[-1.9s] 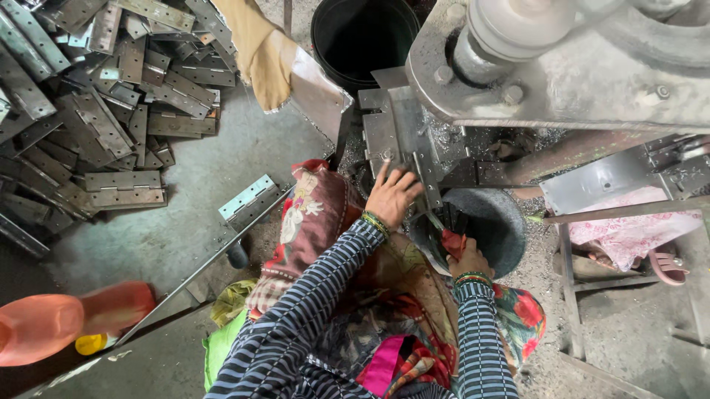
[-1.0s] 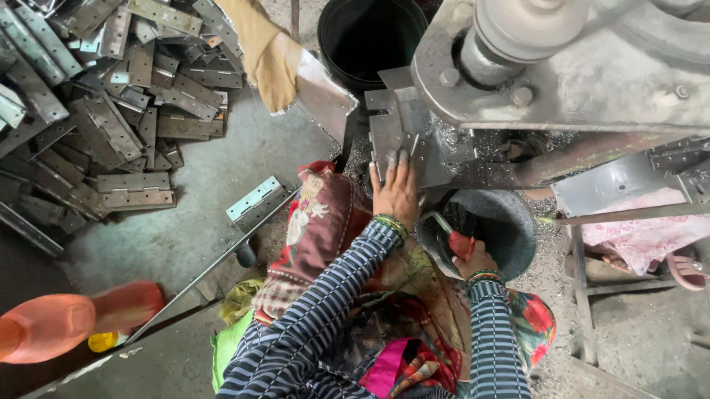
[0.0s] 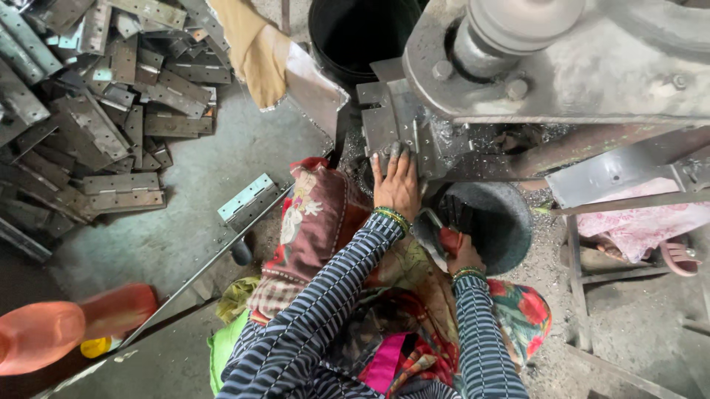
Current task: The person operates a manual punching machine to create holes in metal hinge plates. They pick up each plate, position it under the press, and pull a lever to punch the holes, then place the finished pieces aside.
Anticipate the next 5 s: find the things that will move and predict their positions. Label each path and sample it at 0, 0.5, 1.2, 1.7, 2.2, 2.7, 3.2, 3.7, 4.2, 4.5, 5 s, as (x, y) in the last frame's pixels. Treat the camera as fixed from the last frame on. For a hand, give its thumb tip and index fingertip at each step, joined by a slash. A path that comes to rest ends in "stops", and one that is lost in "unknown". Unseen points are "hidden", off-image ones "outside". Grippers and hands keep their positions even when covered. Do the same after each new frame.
metal hinge with holes: (416, 145) (412, 132) (406, 117) (403, 108) (403, 103) hidden hidden hidden hidden hidden hidden
shiny bluish metal hinge: (248, 201) (248, 201) (248, 201) (248, 201) (248, 201) (248, 201) (248, 201) (256, 188) (256, 189) (237, 180) (245, 187)
left hand: (418, 185)/(412, 155) (415, 166)/(408, 141) (408, 154)/(407, 128) (404, 136)/(406, 115) (406, 147)/(406, 136) (408, 158)/(406, 135) (253, 208)/(234, 184) (255, 193)/(242, 168) (250, 191)/(228, 166) (248, 174)/(220, 168) (264, 177)/(242, 179)
right hand: (443, 253)/(462, 231) (454, 250)/(474, 231) (448, 254)/(467, 234) (457, 253)/(474, 232) (446, 253)/(465, 232) (450, 251)/(469, 232) stops

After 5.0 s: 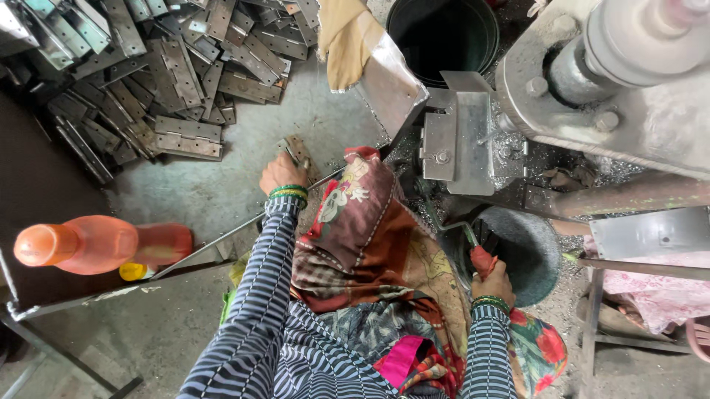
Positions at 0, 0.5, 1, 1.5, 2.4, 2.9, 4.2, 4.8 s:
shiny bluish metal hinge: (297, 160) (290, 165) (301, 167) (441, 164) (471, 165) (469, 165) (468, 155) (470, 160)
left hand: (310, 156)/(289, 154) (301, 143)/(275, 128) (301, 154)/(299, 140) (429, 184)/(455, 166) (468, 193)/(467, 158) (465, 194)/(463, 166) (458, 192)/(459, 160) (459, 197)/(459, 168)

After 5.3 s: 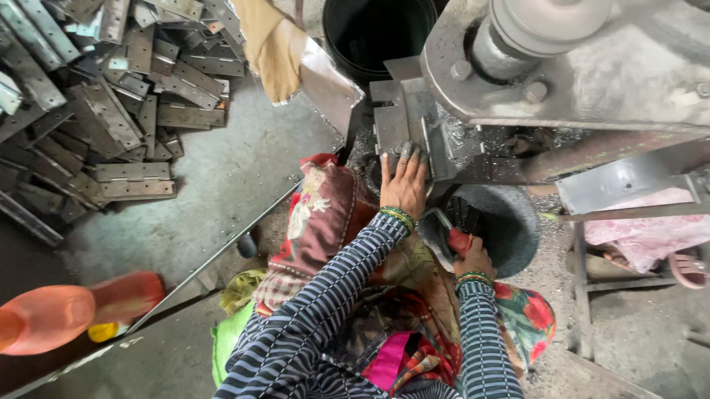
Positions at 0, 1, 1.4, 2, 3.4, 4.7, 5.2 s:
left hand: (426, 186)/(421, 157) (422, 188)/(423, 162) (421, 190)/(421, 166) (422, 192)/(420, 166) (423, 184)/(423, 158) (442, 183)/(427, 153) (434, 197)/(423, 159)

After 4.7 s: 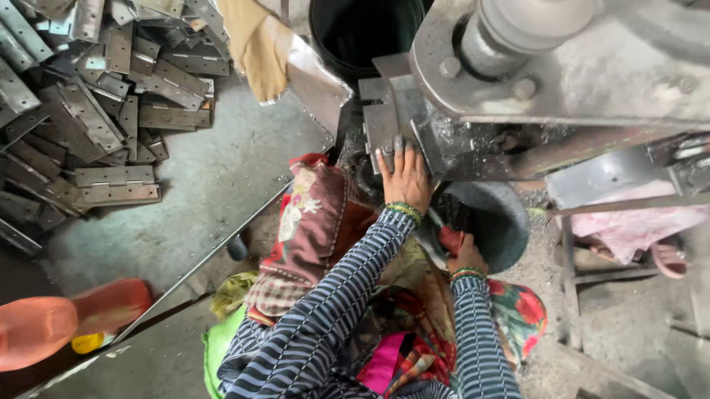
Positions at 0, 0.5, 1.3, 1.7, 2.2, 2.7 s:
left hand: (433, 180)/(417, 151) (425, 195)/(413, 157) (419, 185)/(413, 158) (415, 187)/(412, 159) (414, 184)/(412, 157) (420, 177)/(415, 152)

